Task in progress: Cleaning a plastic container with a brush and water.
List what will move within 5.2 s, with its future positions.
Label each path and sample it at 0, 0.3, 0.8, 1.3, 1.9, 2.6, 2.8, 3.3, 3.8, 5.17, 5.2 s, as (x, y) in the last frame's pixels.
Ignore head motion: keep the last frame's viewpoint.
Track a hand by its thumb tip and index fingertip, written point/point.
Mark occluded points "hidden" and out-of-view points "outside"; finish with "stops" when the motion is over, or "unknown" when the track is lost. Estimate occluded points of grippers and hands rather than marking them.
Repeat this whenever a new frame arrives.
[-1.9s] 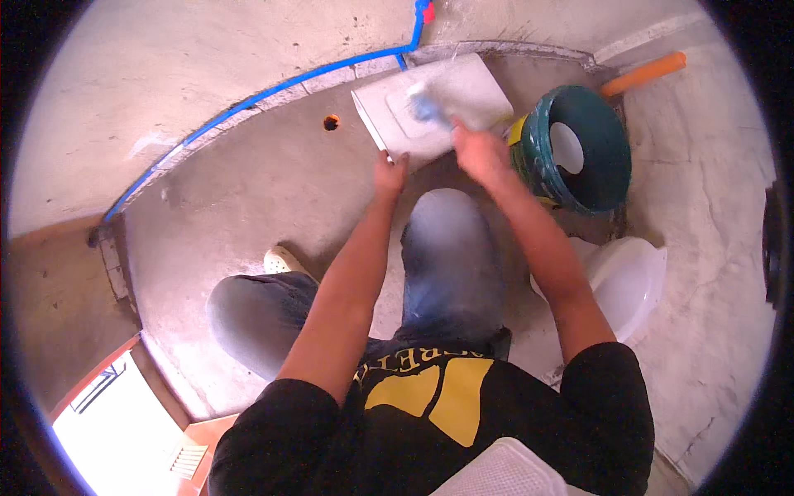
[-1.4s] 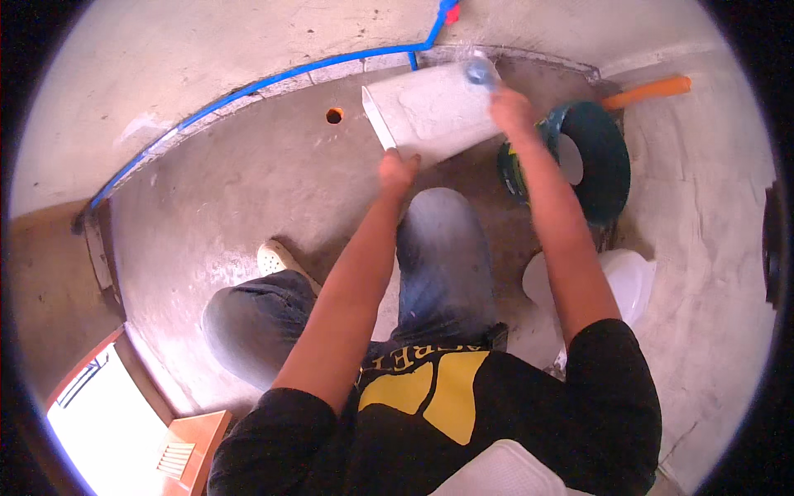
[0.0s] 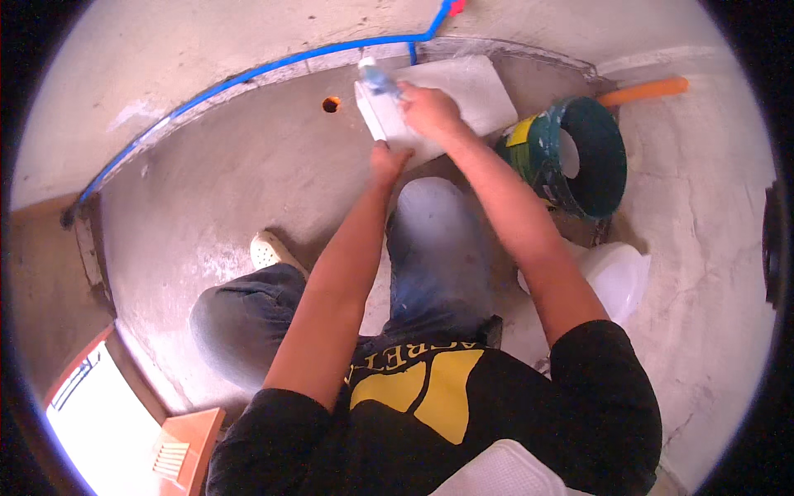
white rectangular plastic bin: (437, 107) (447, 102) (423, 93) (443, 103) (437, 83) (468, 102) (473, 109) (437, 95) (434, 96) (439, 108) (444, 107)
blue and white scrub brush: (383, 83) (521, 80) (493, 70) (479, 91) (489, 82) (448, 75) (494, 77) (451, 84) (422, 80) (505, 89) (527, 82)
left hand: (415, 148)/(396, 146) (430, 124)/(418, 130) (405, 94)/(398, 94) (396, 86)/(399, 92) (382, 88)/(402, 97) (413, 96)/(421, 111) (431, 103)/(429, 111) (387, 97)/(380, 105) (395, 107)/(382, 117) (394, 136)/(384, 142) (400, 127)/(392, 134)
right hand: (418, 100)/(415, 83) (523, 100)/(526, 88) (510, 108)/(513, 89) (500, 131)/(503, 108) (501, 115)/(506, 93) (480, 109)/(482, 89) (500, 102)/(501, 85) (474, 117)/(471, 98) (460, 103)/(459, 82) (527, 119)/(527, 110) (541, 113)/(542, 103)

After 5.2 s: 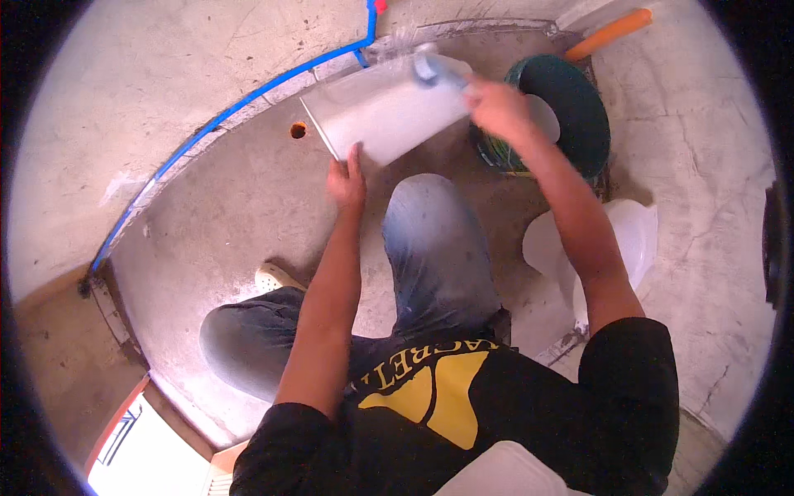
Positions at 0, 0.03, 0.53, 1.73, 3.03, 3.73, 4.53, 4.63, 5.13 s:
white rectangular plastic bin: (388, 112) (392, 109) (386, 92) (416, 78) (379, 104) (384, 80) (393, 70) (402, 81) (384, 89)
blue and white scrub brush: (443, 73) (464, 59) (449, 62) (535, 77) (501, 84) (503, 79) (509, 86) (525, 94) (488, 75)
left hand: (352, 151)/(347, 158) (355, 141)/(351, 149) (338, 113)/(355, 119) (421, 7)/(388, 13) (366, 56)/(343, 54) outside/(372, 29) (415, 3)/(385, 20) (421, 21)/(389, 30) (398, 26)/(367, 34)
right hand: (473, 96)/(473, 87) (486, 86)/(487, 76) (448, 100)/(450, 72) (461, 92)/(473, 66) (445, 116)/(450, 88) (441, 125)/(450, 89) (446, 119)/(457, 93) (458, 108)/(466, 86) (433, 112)/(440, 82)

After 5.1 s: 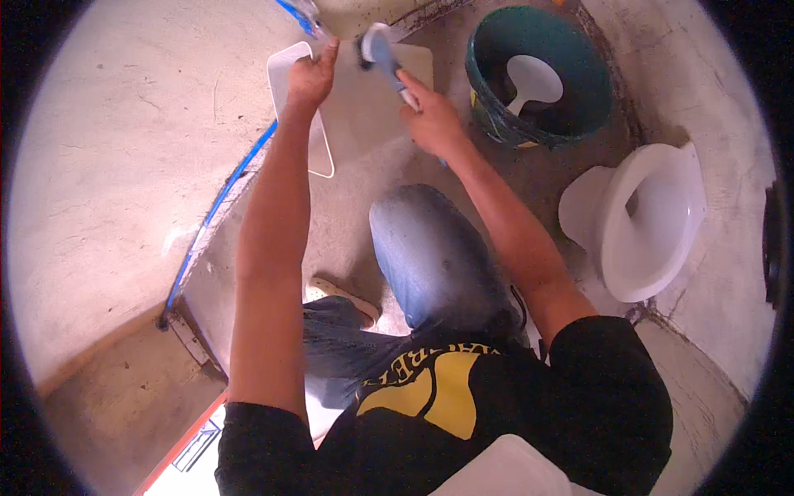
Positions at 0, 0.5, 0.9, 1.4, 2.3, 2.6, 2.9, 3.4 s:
white rectangular plastic bin: (351, 104) (330, 108) (331, 106) (307, 140) (283, 210) (290, 201) (282, 218) (284, 208)
blue and white scrub brush: (390, 67) (391, 96) (397, 96) (409, 103) (396, 172) stops
left hand: (337, 45)/(325, 58) (332, 101)/(327, 107) (328, 98)/(331, 112) (279, 159)/(281, 170) (299, 216)/(298, 216) (306, 208)/(306, 209) (298, 223)/(296, 222) (266, 129)/(254, 133)
right hand: (406, 109)/(406, 76) (418, 134)/(417, 104) (428, 126)/(427, 97) (429, 127)/(434, 111) (366, 85)/(371, 82) (372, 84)/(380, 76) (341, 96)/(346, 89) (394, 80)/(396, 70)

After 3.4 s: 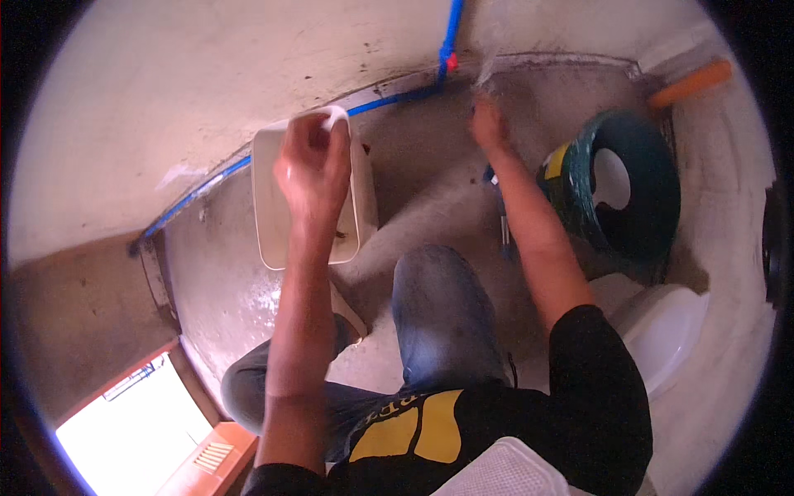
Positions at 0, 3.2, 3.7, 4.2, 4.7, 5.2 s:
right hand: (476, 111)/(482, 101) (441, 83)/(445, 75) (432, 80)/(441, 71) (467, 150)/(473, 144) (579, 165)/(604, 154) (572, 174)/(586, 166)

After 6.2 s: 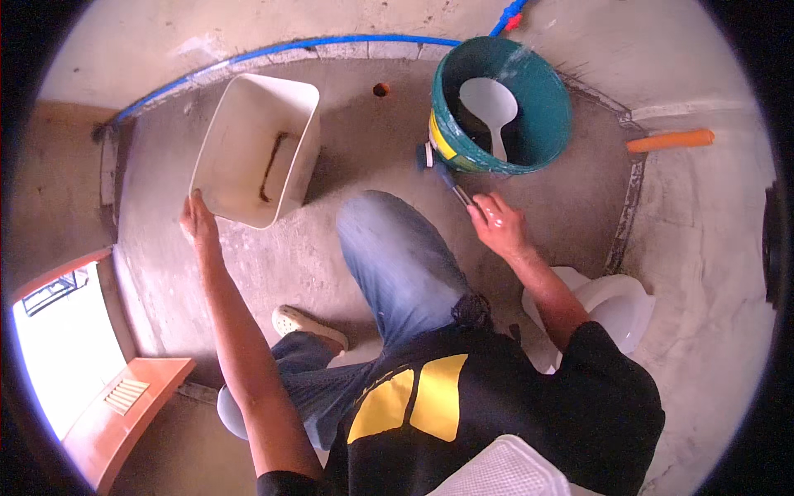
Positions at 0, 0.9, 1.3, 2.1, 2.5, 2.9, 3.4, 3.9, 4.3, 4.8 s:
white rectangular plastic bin: (258, 151) (217, 177) (229, 181) (259, 198) (277, 169) (280, 166) (275, 163) (272, 170) (269, 175) (254, 175)
blue and white scrub brush: (452, 184) (427, 146) (271, 127) (292, 125) (304, 84) (270, 131) (228, 190) (237, 200) (353, 97) (295, 195)
left hand: (200, 182)/(209, 185) (182, 220)/(187, 216) (237, 241)/(237, 235) (260, 228)/(262, 234) (285, 196)/(287, 205) (288, 200)/(289, 212) (285, 198)/(288, 203) (282, 202)/(282, 210) (269, 207)/(277, 205) (239, 208)/(261, 196)
right hand: (482, 207)/(483, 189) (437, 163)/(443, 161) (302, 141)/(290, 117) (301, 146)/(290, 124) (306, 112)/(297, 96) (283, 147)/(273, 134) (246, 204)/(238, 186) (246, 208)/(240, 190) (360, 111)/(362, 94) (311, 196)/(303, 177)

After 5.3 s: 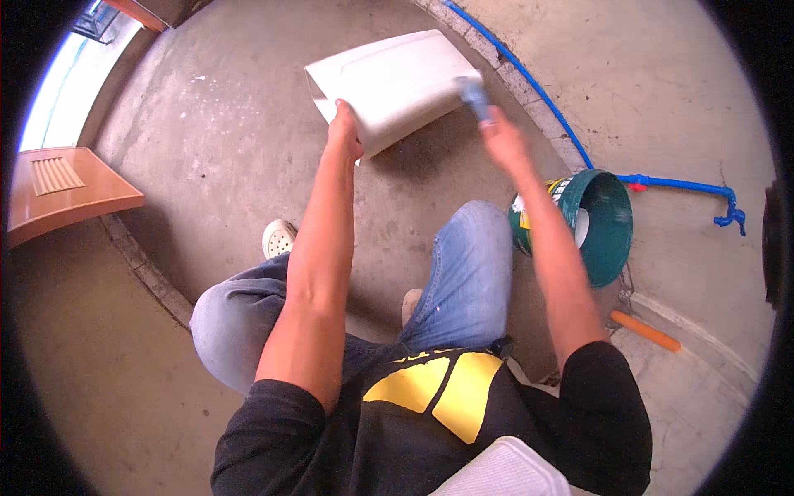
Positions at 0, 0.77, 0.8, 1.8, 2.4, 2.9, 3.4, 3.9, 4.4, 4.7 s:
white rectangular plastic bin: (395, 89) (418, 97) (413, 96) (390, 88) (398, 85) (393, 80) (403, 110) (408, 115) (397, 117) (394, 116)
blue and white scrub brush: (476, 102) (492, 71) (466, 73) (394, 122) (379, 134) (377, 125) (465, 79) (453, 71) (400, 74) (377, 172)
left hand: (347, 91)/(361, 104) (358, 84)/(370, 100) (346, 90)/(359, 105) (316, 75)/(343, 73) (323, 105)/(350, 112) (327, 92)/(343, 109) (314, 73)/(330, 87) (318, 108)/(331, 116) (315, 111)/(334, 116) (309, 113)/(339, 110)
right hand: (488, 126)/(496, 111) (493, 95)/(496, 87) (466, 101)/(469, 91) (429, 146)/(435, 127) (410, 162)/(416, 142) (408, 152)/(415, 133) (465, 107)/(475, 96) (446, 97)/(454, 91) (410, 99)/(416, 87) (398, 189)/(404, 167)

